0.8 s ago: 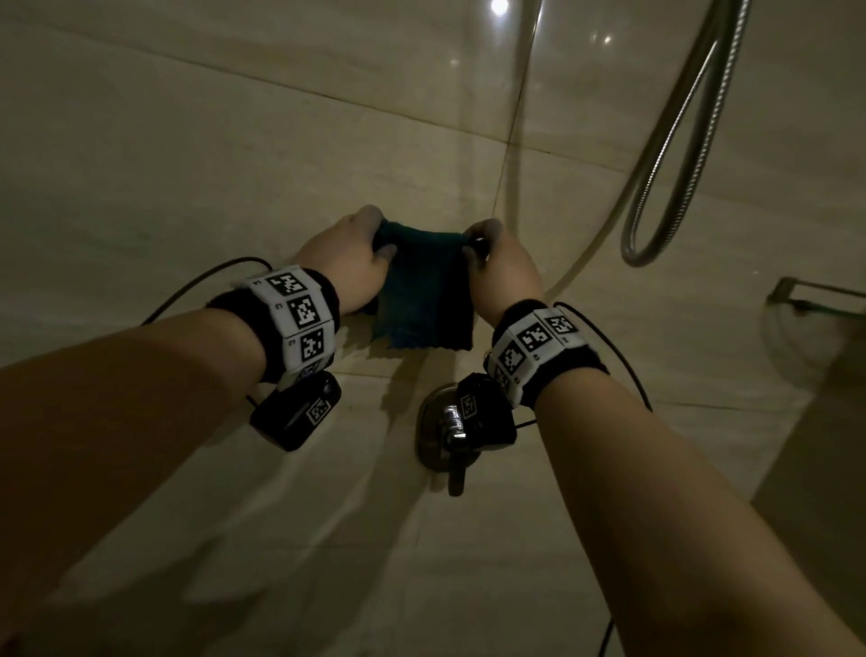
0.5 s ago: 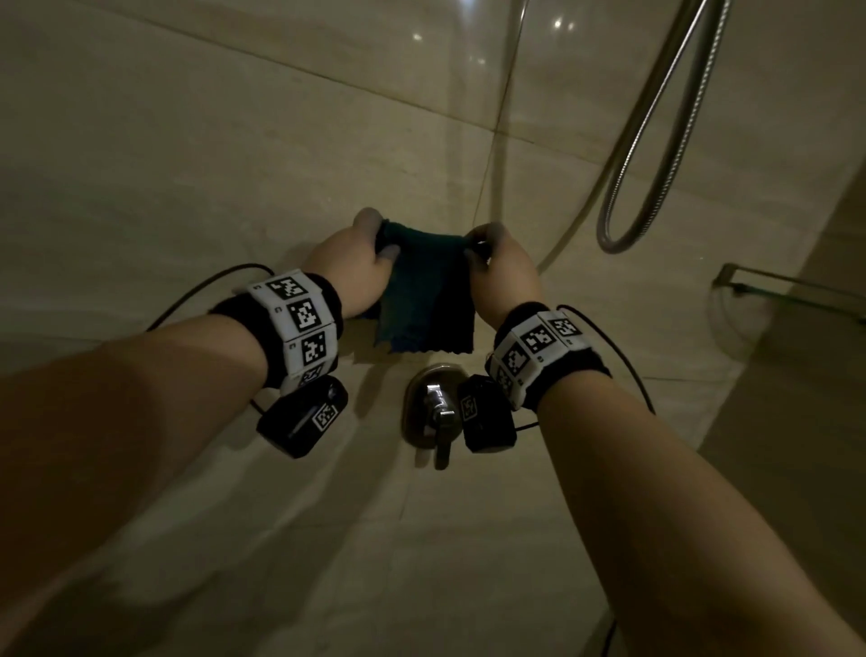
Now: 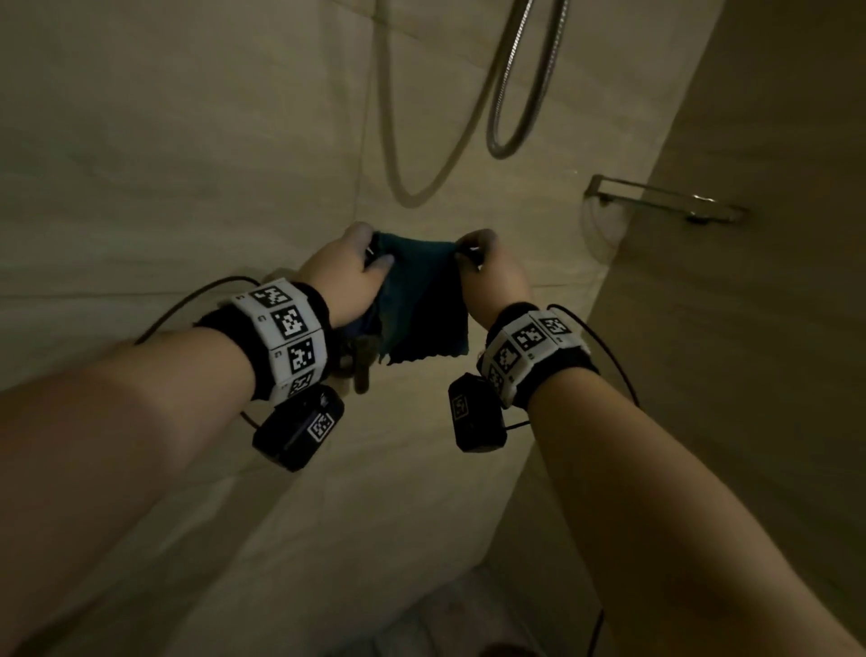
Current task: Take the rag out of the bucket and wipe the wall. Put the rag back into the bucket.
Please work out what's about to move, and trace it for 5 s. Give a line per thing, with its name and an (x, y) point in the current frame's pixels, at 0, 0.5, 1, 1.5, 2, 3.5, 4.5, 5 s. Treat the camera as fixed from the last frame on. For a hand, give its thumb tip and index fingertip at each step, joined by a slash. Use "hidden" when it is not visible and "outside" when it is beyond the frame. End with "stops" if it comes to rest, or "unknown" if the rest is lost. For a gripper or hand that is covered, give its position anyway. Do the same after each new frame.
dark teal rag: (419, 298) (518, 410) (588, 493) (594, 561) (556, 642) outside outside outside
left hand: (391, 252)/(378, 250) (497, 363)/(483, 357) (561, 448)/(560, 442) (572, 524)/(572, 523) (538, 612)/(532, 594) outside outside (493, 651)/(496, 630)
right hand: (461, 252)/(458, 242) (555, 366)/(552, 358) (607, 471)/(609, 466) (595, 563)/(590, 559) (567, 644)/(564, 634) outside outside outside/(508, 654)

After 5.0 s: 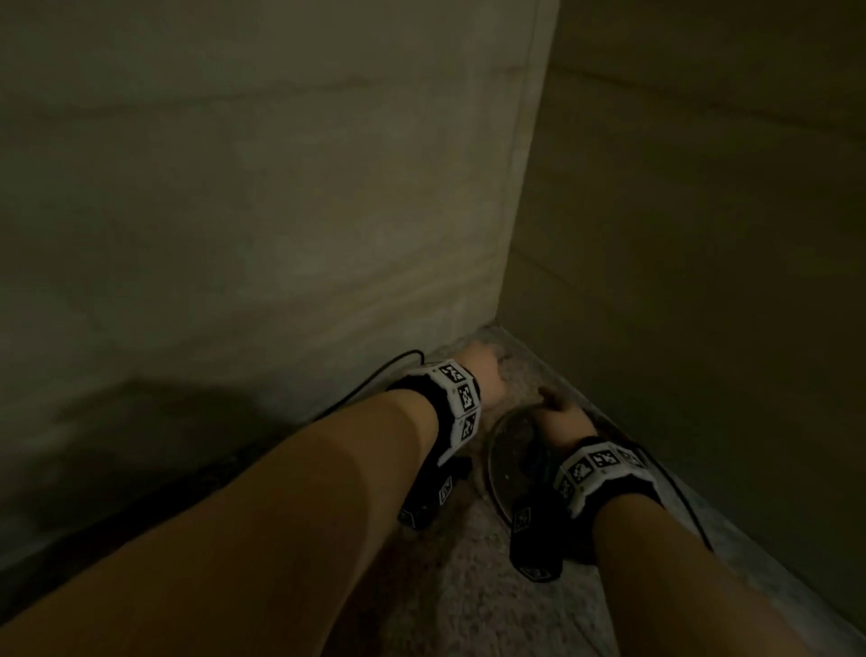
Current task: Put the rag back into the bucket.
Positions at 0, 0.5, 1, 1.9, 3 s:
dark teal rag: (559, 453) (537, 471) stops
light blue spray bottle: (367, 474) (367, 474) (367, 487) (560, 493) (571, 510)
left hand: (503, 374)/(509, 346) (341, 383)/(352, 356) (306, 418)/(317, 393) (447, 444)/(456, 417) (443, 387)/(451, 360)
right hand: (534, 411)/(539, 393) (364, 415)/(393, 419) (372, 438)/(380, 432) (583, 458)/(588, 440) (570, 445)/(602, 430)

